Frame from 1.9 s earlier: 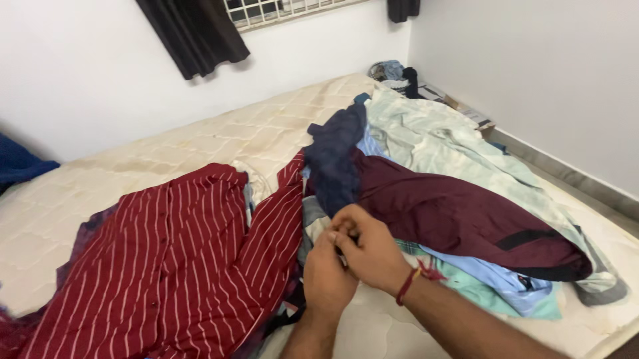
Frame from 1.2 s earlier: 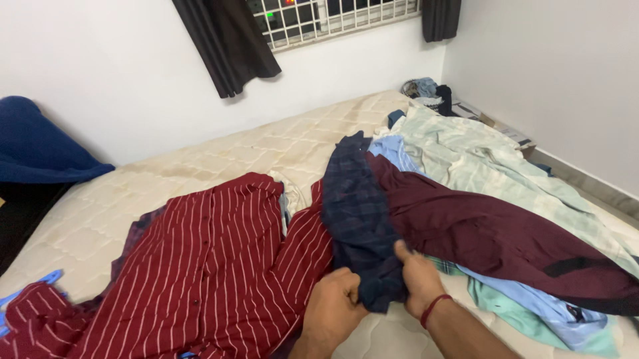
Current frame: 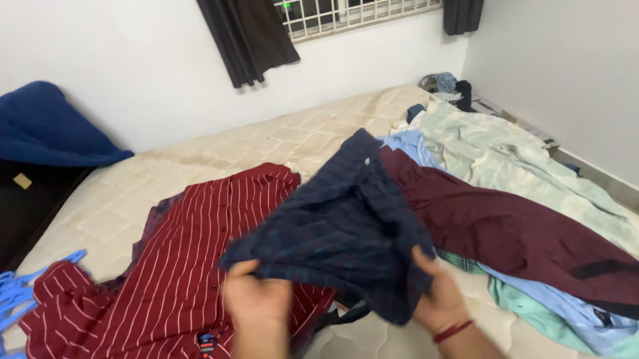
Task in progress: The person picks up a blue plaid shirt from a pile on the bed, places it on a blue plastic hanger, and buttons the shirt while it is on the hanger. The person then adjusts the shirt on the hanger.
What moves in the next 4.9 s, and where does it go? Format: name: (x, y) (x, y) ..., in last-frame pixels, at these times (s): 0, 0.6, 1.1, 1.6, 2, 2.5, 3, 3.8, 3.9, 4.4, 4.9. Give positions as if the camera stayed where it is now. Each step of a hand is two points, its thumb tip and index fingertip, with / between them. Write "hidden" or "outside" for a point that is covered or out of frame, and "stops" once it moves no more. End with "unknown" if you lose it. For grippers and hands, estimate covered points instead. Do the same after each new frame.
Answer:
navy blue plaid shirt: (339, 229) (372, 273) (363, 272) (286, 104) (251, 179) (305, 217) (295, 213) (307, 241) (306, 245) (305, 279) (301, 303)
left hand: (256, 261)/(266, 232) (289, 309)/(300, 312) (311, 352)/outside (61, 57)/(93, 61) (23, 179)/(43, 187) (245, 280)/(247, 267) (292, 242)/(293, 222) (284, 315)/(290, 330) (277, 305)/(301, 314) (214, 353)/(222, 325) outside
right hand: (416, 253)/(394, 246) (490, 265)/(431, 256) (446, 306)/(451, 320) outside/(405, 2) (420, 114)/(414, 122) (387, 243)/(386, 243) (413, 190)/(418, 192) (409, 269)/(424, 278) (412, 292)/(424, 295) (437, 319)/(418, 309) outside

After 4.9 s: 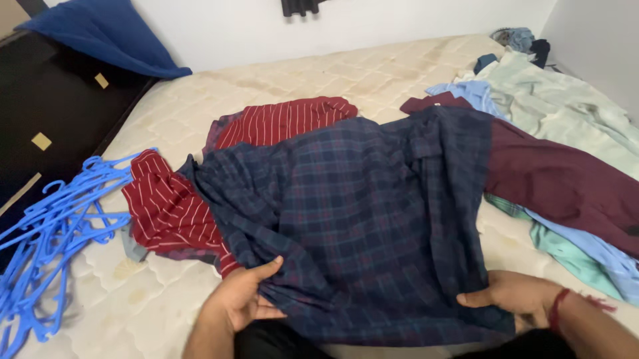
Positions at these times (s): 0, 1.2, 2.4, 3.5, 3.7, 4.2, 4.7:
navy blue plaid shirt: (359, 224) (334, 173) (335, 187) (335, 193) stops
left hand: (271, 253)/(282, 264) (204, 206)/(204, 205) (341, 267)/(346, 241) (116, 281)/(97, 273) (60, 304)/(31, 295) (60, 299)/(47, 285) (59, 290)/(55, 288)
right hand: (455, 291)/(453, 290) (491, 188)/(495, 182) (417, 255)/(416, 237) (282, 230)/(281, 205) (265, 228)/(263, 201) (253, 222)/(251, 189) (265, 224)/(264, 190)

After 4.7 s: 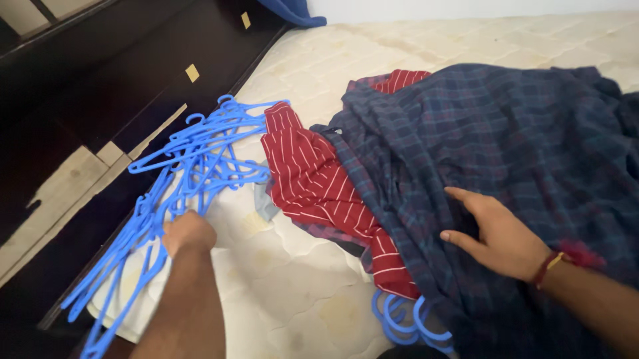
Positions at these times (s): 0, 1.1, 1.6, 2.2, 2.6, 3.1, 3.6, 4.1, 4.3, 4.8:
navy blue plaid shirt: (499, 189) (499, 189) (499, 189) (499, 189) (499, 189) (499, 189) (499, 189) (499, 189) (509, 219) (516, 220)
blue plastic hanger: (140, 274) (172, 175) (343, 175) (473, 248) (541, 220) outside outside outside outside outside
left hand: (198, 225)/(194, 220) (181, 170)/(167, 170) (382, 175)/(369, 169) (549, 334)/(563, 328) (502, 277)/(490, 273) (545, 309)/(548, 297) (512, 309)/(512, 288) outside outside outside
right hand: (445, 236)/(449, 189) (551, 246)/(567, 191) outside/(632, 249) (591, 316)/(566, 313) (623, 308)/(610, 305) outside outside outside outside outside

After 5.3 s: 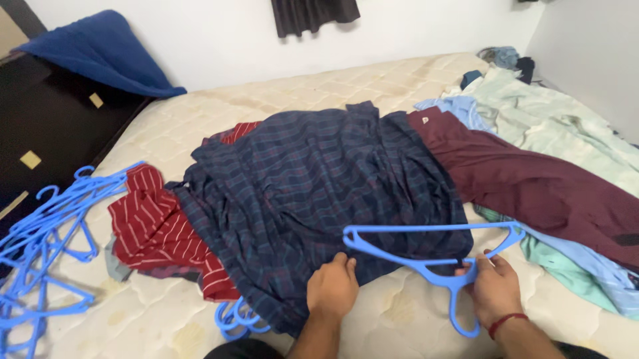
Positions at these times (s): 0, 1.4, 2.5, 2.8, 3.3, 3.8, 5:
navy blue plaid shirt: (324, 199) (317, 165) (298, 173) (288, 204) outside (315, 141) (314, 184)
blue plastic hanger: (439, 257) (448, 240) stops
left hand: (355, 265)/(346, 267) (358, 162)/(355, 165) (158, 196)/(182, 176) (230, 203)/(240, 211) outside (220, 169)/(222, 172) (329, 254)/(325, 251)
right hand: (480, 258)/(482, 251) (367, 250)/(361, 240) (447, 171)/(430, 167) (392, 168)/(382, 175) (387, 83)/(377, 89) (415, 164)/(424, 153) (460, 258)/(476, 234)

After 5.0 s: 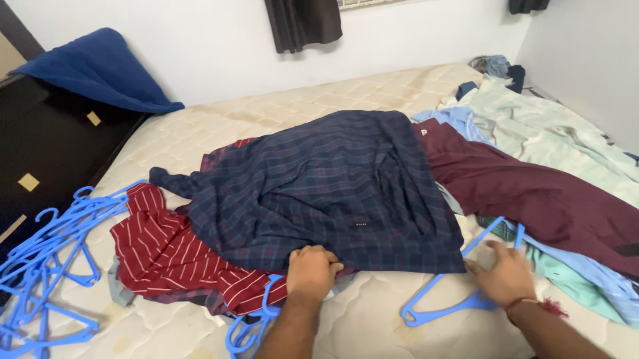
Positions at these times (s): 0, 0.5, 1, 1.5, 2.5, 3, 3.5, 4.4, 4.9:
navy blue plaid shirt: (324, 194) (327, 193) (331, 199) (321, 211) (330, 183) (324, 191) (328, 198) (338, 206) (337, 219)
blue plastic hanger: (469, 282) (471, 281) (494, 295) (508, 263) (360, 213) (356, 230) stops
left hand: (340, 266)/(335, 262) (340, 274)/(336, 272) (357, 277)/(353, 271) (361, 286)/(358, 282) (253, 241)/(239, 249) (276, 244)/(268, 258) (330, 265)/(335, 293) (295, 283)/(282, 281) (318, 294)/(311, 306)
right hand: (472, 267)/(487, 242) (494, 263)/(510, 259) (517, 272)/(521, 273) (546, 253)/(545, 258) (339, 244)/(327, 226) (415, 239)/(457, 246) (448, 251)/(448, 253) (484, 281)/(486, 277) (431, 289)/(433, 275)

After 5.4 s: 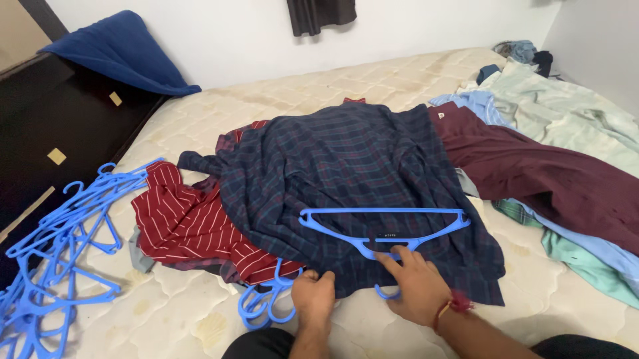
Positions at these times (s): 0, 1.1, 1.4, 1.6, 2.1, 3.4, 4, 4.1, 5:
navy blue plaid shirt: (349, 197) (340, 198) (349, 195) (347, 199) (346, 190) (349, 197) (345, 194) (347, 190) (339, 178)
blue plastic hanger: (385, 232) (404, 120) (405, 186) (395, 224) (379, 218) (380, 249) stops
left hand: (330, 273)/(326, 287) (330, 278)/(328, 286) (331, 276)/(325, 276) (330, 278)/(325, 270) (327, 267)/(328, 266) (320, 255)/(315, 261) (327, 272)/(325, 274) (328, 271)/(325, 272) (349, 251)/(356, 228)
right hand: (391, 300)/(374, 253) (464, 149)/(455, 148) (417, 200)/(410, 195) (418, 246)/(412, 242) (398, 256)/(393, 255) (424, 280)/(436, 261) (473, 279)/(489, 252) (476, 275)/(491, 246) (405, 252)/(398, 222)

